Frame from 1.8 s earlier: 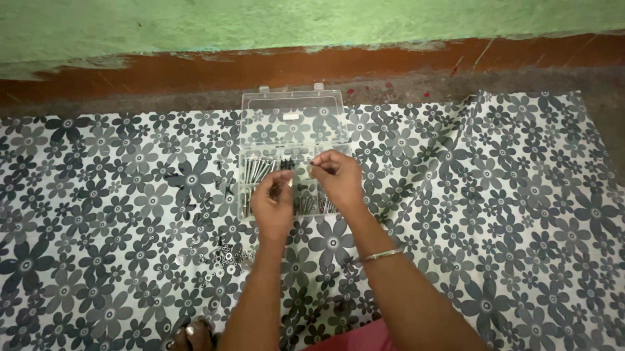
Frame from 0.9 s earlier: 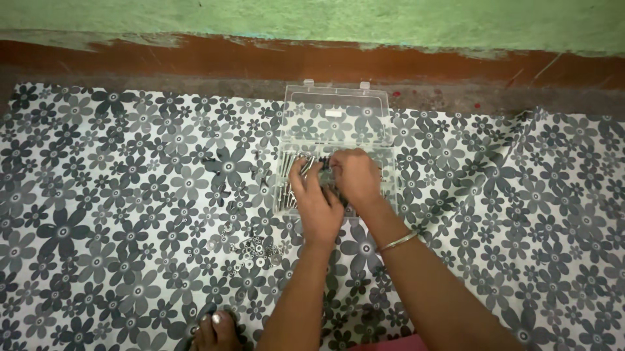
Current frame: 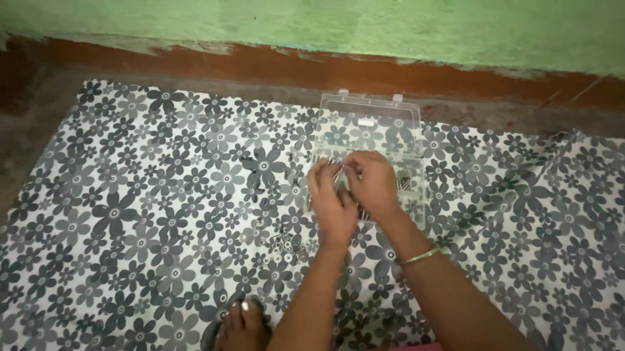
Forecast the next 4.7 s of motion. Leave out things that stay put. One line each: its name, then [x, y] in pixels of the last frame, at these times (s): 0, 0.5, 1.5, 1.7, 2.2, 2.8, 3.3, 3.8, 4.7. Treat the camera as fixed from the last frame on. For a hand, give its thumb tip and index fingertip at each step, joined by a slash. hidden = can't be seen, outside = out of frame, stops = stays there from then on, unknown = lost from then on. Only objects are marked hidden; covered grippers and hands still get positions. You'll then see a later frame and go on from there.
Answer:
small black screw: hidden hidden [364, 173] [377, 172] [373, 167] [368, 165] stops
left hand: [339, 190]/[338, 165] [274, 199]/[275, 187] [358, 179]/[365, 171] [369, 177]/[376, 170] [365, 170]/[372, 167] [360, 171]/[365, 164] [363, 171]/[372, 161] [361, 169]/[365, 164] [362, 170]/[370, 158]
right hand: [346, 168]/[347, 163] [301, 180]/[303, 181] [371, 178]/[373, 166] [382, 175]/[385, 166] [378, 172]/[380, 166] [378, 172]/[378, 163] stops

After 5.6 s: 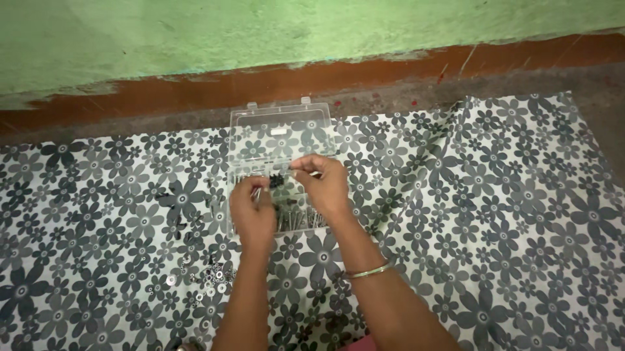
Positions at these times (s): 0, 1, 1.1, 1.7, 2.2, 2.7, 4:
small black screw: [291, 169] [279, 183] [277, 181] hidden hidden hidden hidden
left hand: [264, 191]/[265, 181] [271, 211]/[254, 176] [271, 214]/[254, 178] [270, 215]/[258, 186] [262, 219]/[254, 192] [172, 245]/[162, 237] [246, 214]/[245, 203]
right hand: [296, 175]/[293, 167] [282, 186]/[284, 180] [282, 185]/[283, 178] [278, 187]/[280, 181] [268, 186]/[269, 179] [204, 231]/[201, 229] [253, 213]/[253, 205]

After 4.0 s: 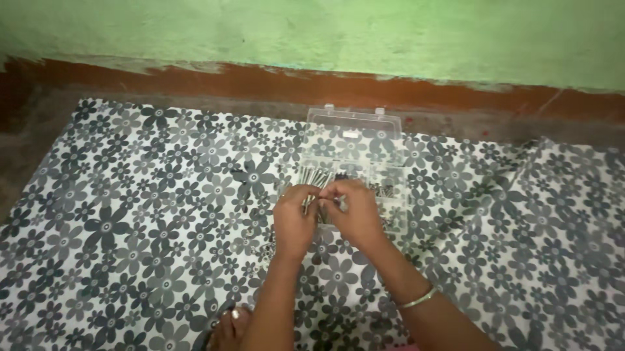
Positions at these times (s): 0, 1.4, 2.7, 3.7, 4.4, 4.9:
small black screw: [318, 196] [343, 186] [347, 185] [345, 185] [351, 185] hidden
left hand: [316, 201]/[317, 191] [342, 190]/[341, 188] [343, 190]/[345, 189] [344, 189]/[344, 188] [345, 211]/[330, 177] [356, 216]/[328, 178]
right hand: [324, 202]/[325, 194] [347, 190]/[345, 183] [348, 190]/[350, 186] [348, 189]/[348, 184] [359, 192]/[355, 183] [347, 182]/[347, 171]

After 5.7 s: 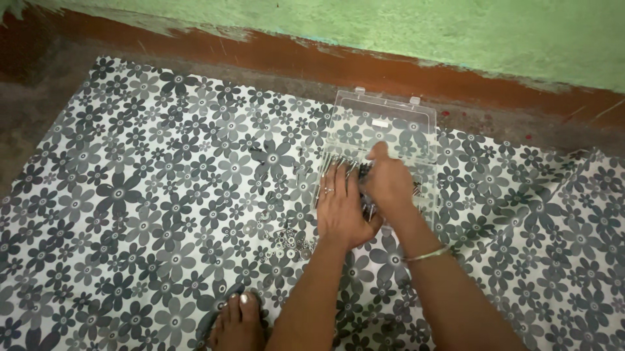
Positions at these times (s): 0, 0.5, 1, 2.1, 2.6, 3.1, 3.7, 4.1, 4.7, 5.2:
small black screw: hidden hidden hidden hidden hidden hidden hidden [357, 176] [390, 171] [386, 168]
left hand: [378, 215]/[350, 168] [377, 214]/[350, 168] [379, 214]/[350, 170] [377, 216]/[351, 169] [312, 191]/[298, 174] [263, 194]/[250, 187] [307, 187]/[304, 175] [357, 182]/[356, 173] [384, 180]/[387, 173] [376, 173]/[379, 174]
right hand: [366, 171]/[375, 156] [373, 180]/[371, 168] [374, 179]/[370, 165] [375, 175]/[376, 164] [324, 178]/[322, 169] [284, 188]/[278, 182] [321, 182]/[313, 172] [368, 181]/[364, 173] [392, 178]/[397, 168] [392, 175]/[393, 168]

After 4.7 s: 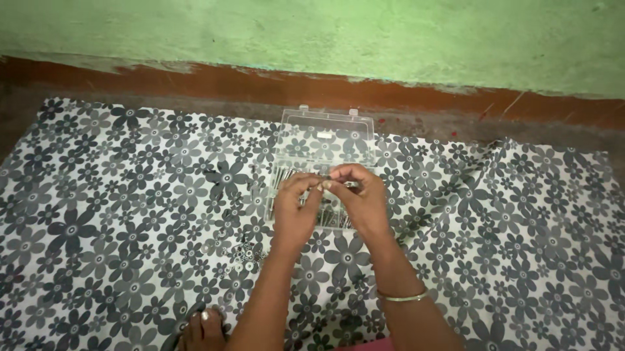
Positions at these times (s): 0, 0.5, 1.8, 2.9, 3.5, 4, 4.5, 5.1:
left hand: [319, 188]/[322, 181] [314, 183]/[317, 183] [316, 184]/[319, 179] [318, 183]/[323, 180] [317, 183]/[323, 177] [317, 182]/[320, 181] [311, 190]/[312, 181] [306, 210]/[306, 176]
right hand: [328, 186]/[331, 176] [325, 182]/[324, 176] [326, 183]/[321, 175] [329, 184]/[330, 177] [329, 182]/[326, 175] [328, 180]/[328, 172] [336, 175]/[332, 167] [326, 187]/[321, 181]

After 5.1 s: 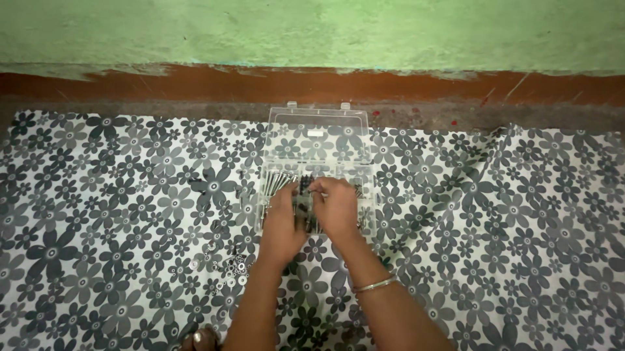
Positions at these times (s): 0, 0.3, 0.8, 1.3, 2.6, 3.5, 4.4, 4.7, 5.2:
small black screw: hidden hidden hidden hidden hidden [256, 194] [311, 191] [314, 188] [317, 186]
left hand: [297, 219]/[295, 182] [297, 222]/[294, 185] [297, 223]/[289, 185] [296, 225]/[289, 186] [234, 199]/[232, 190] [258, 203]/[252, 194] [311, 201]/[307, 189] [313, 197]/[310, 192] [312, 195]/[311, 187]
right hand: [317, 192]/[312, 186] [317, 191]/[311, 188] [315, 192]/[310, 188] [315, 191]/[307, 187] [248, 185]/[244, 180] [259, 200]/[255, 189] [315, 197]/[315, 187] [317, 195]/[321, 185] [320, 192]/[320, 184]

